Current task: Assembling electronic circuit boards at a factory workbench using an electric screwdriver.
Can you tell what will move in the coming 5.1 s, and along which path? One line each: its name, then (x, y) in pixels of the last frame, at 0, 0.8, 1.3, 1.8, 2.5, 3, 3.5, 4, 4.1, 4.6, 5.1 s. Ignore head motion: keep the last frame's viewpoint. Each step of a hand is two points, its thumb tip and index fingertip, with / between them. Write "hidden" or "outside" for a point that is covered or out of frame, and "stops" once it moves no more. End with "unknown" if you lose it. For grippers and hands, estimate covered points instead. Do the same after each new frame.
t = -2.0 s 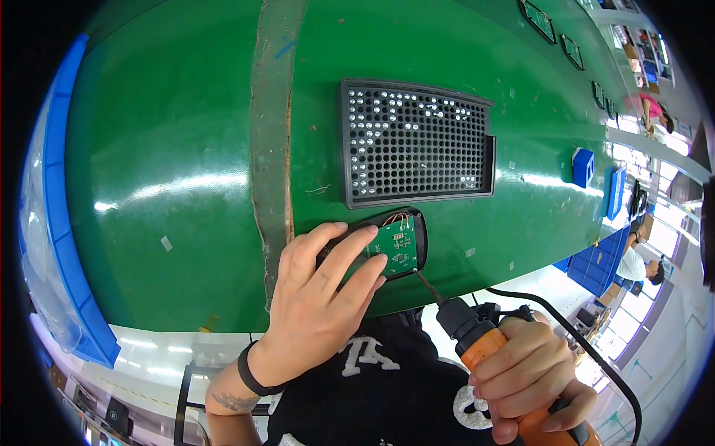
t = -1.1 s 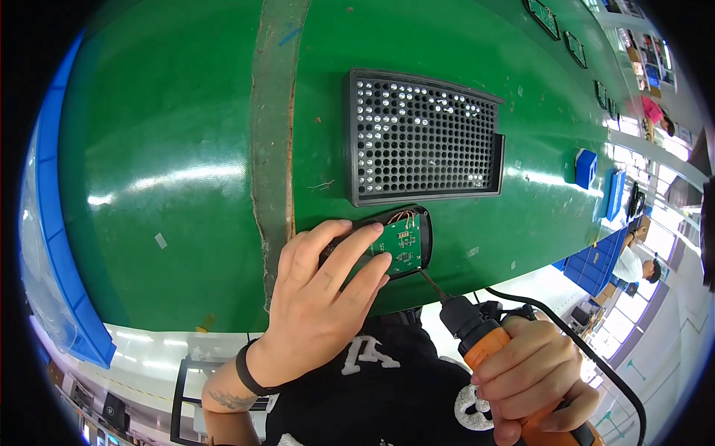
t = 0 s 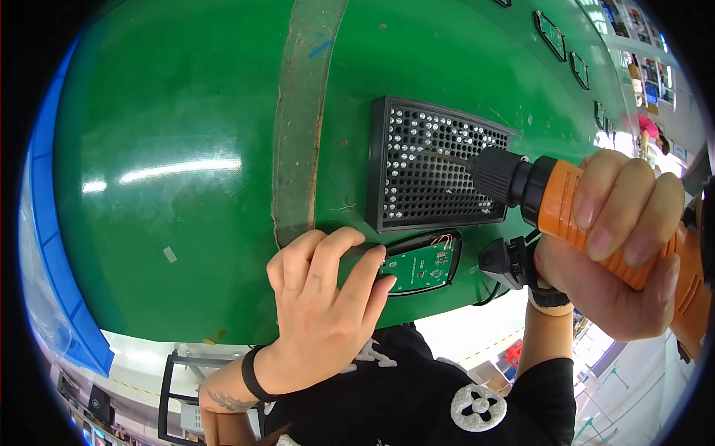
orange electric screwdriver: (592, 212) (527, 364) (508, 356) (513, 353) (529, 388) (678, 289) (654, 248) (644, 228) (639, 226) (607, 259) (503, 390)
green circuit board in black housing: (416, 263) (414, 265) (429, 261) (433, 258) (442, 264) (452, 143) hidden hidden hidden hidden hidden
green circuit board in black housing: (503, 2) (503, 2) (503, 2) (503, 2) (503, 2) (503, 2) outside (389, 325) (387, 299) (396, 269) (402, 270)
left hand: (378, 282)/(376, 254) (376, 283)/(375, 254) (389, 281)/(396, 251) (395, 278)/(401, 250) (402, 275)/(414, 245) (417, 102)/(398, 77) outside (360, 353)/(382, 323) (364, 336)/(383, 307) (381, 303)/(395, 279) (377, 297)/(399, 279)
right hand: (643, 282)/(635, 253) (547, 443)/(589, 424) (532, 441)/(600, 423) (535, 433)/(602, 413) outside/(559, 432) unknown

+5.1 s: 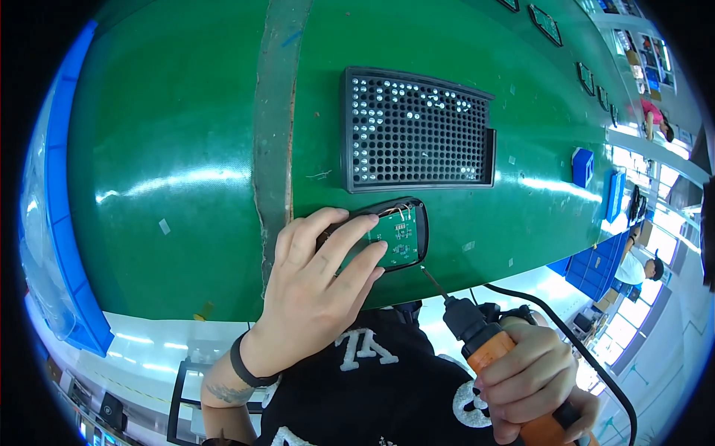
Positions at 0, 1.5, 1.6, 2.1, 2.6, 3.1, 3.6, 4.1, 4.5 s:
orange electric screwdriver: (505, 368) (567, 318) (618, 241) (580, 117) (581, 155) (491, 352) (488, 345) (502, 359) (621, 366)
green circuit board in black housing: (380, 236) (396, 247) (415, 246) (413, 246) (409, 246) (418, 248) (419, 249) (424, 243) (429, 263)
left hand: (362, 273)/(379, 248) (385, 277)/(399, 253) (398, 277)/(413, 253) (372, 263)/(368, 232) (369, 264)/(363, 234) (370, 265)/(366, 235) (374, 267)/(374, 237) (381, 259)/(383, 232) (396, 274)/(390, 263)
right hand: (505, 445)/(599, 436) (583, 393)/(636, 350) (648, 326)/(655, 294) (656, 103)/(637, 117) (664, 195)/(652, 194) outside/(629, 425) outside/(592, 422) (477, 425)/(609, 404) unknown

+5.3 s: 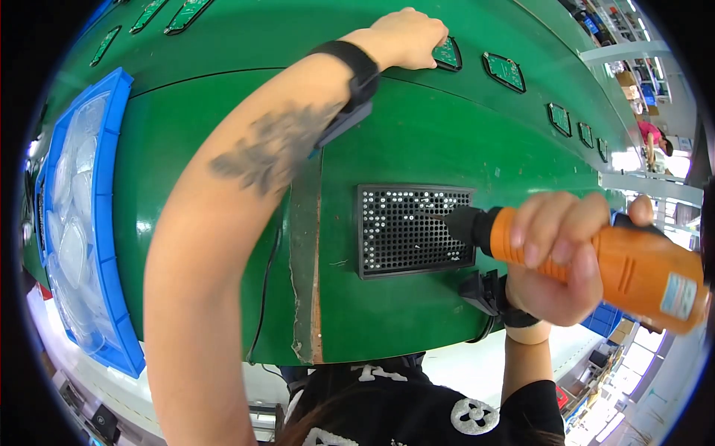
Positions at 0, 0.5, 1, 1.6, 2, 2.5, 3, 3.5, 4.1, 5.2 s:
orange electric screwdriver: (575, 254) (553, 236) (545, 240) (560, 277) (506, 416) (485, 404) (482, 400) (483, 416) (492, 416) (482, 397)
green circuit board in black housing: (440, 51) (379, 343) (389, 311) stops
left hand: (428, 63)/(430, 41) (358, 373)/(373, 345) (377, 341)/(385, 323) (382, 334)/(393, 322) (375, 334)/(387, 323) (377, 333)/(383, 322) (376, 333)/(387, 321) (382, 351)/(393, 341) (382, 359)/(400, 349) (378, 333)/(386, 320)
right hand: (589, 264)/(639, 193) (578, 231)/(613, 168) (575, 238)/(609, 177) (603, 291)/(617, 264) outside/(549, 439) outside/(534, 433) (471, 442)/(531, 430) outside outside/(567, 442) (482, 435)/(536, 419)

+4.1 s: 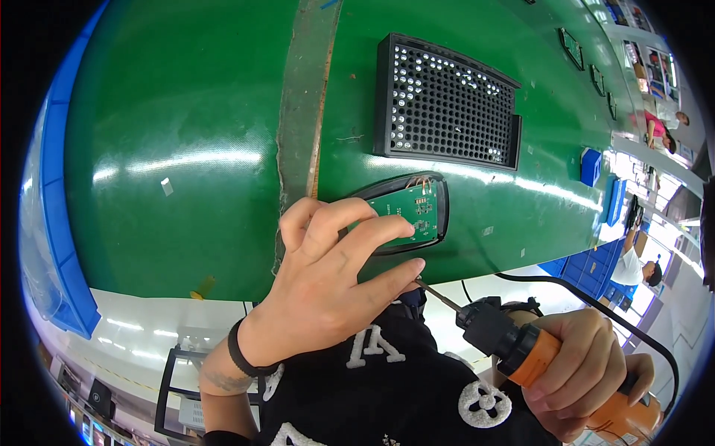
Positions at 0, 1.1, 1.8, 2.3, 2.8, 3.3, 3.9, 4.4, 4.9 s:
orange electric screwdriver: (556, 368) (548, 339) (542, 336) (553, 336) (580, 363) (584, 374) (514, 363) (505, 344) (508, 340)
left hand: (387, 287)/(417, 269) (382, 248)/(398, 224) (385, 249)/(400, 226) (383, 249)/(394, 227) (393, 280)/(404, 266) (398, 315)/(394, 301) (356, 235)/(344, 197) (355, 235)/(349, 196) (354, 233)/(350, 195)
right hand: outside/(656, 393) (547, 396)/(625, 366) (533, 397)/(610, 372) (542, 396)/(630, 363) (601, 418)/(662, 363) (616, 425)/(666, 367) outside/(657, 389) (531, 432)/(664, 378) (520, 439)/(655, 393)

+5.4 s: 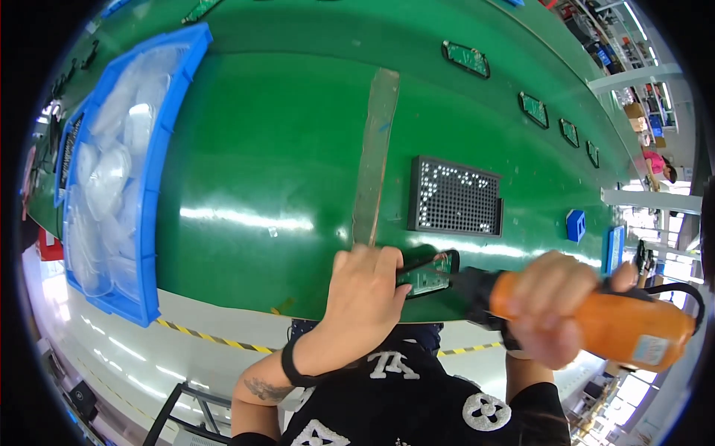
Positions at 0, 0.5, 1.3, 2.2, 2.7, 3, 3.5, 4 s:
orange electric screwdriver: (570, 312) (631, 242) (596, 196) (583, 193) (539, 347) (521, 348) (521, 346) (519, 331)
green circuit board in black housing: (422, 274) (427, 1) stops
green circuit board in black housing: (466, 59) (466, 59) (440, 266) (427, 281) (425, 277) (427, 277) (430, 277) (433, 277)
left hand: (399, 287)/(396, 268) (436, 56)/(414, 27) (409, 299)/(432, 270) (416, 312)/(425, 290) (409, 307)/(424, 288) unknown
right hand: (553, 331)/(628, 273) (625, 241)/(643, 206) (581, 179)/(609, 153) (585, 182)/(611, 152) (555, 396)/(594, 374) (532, 394)/(581, 374) (527, 391)/(573, 370) (522, 375)/(564, 351)

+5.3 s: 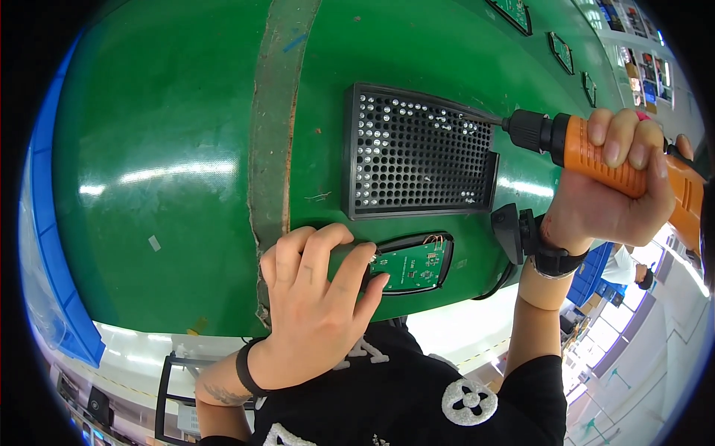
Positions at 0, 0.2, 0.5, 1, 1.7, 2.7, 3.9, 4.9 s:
orange electric screwdriver: (614, 162) (613, 161) (599, 305) (499, 360) (505, 368) (659, 298) (632, 190) (506, 389)
green circuit board in black housing: (408, 263) (410, 264) (413, 263) (418, 263) (425, 264) hidden hidden hidden
green circuit board in black housing: (511, 12) (511, 12) (511, 12) (511, 12) (511, 12) (503, 4) (393, 267) (398, 269)
left hand: (369, 279)/(366, 252) (370, 278)/(367, 252) (374, 278)/(373, 250) (379, 278)/(379, 248) (386, 277)/(390, 250) (488, 11)/outside (384, 296)/(396, 275) (384, 296)/(396, 282)
right hand: (661, 170)/(657, 161) (662, 173)/(661, 165) (623, 368)/(656, 347) (512, 438)/(602, 419) (479, 434)/(559, 425) unknown

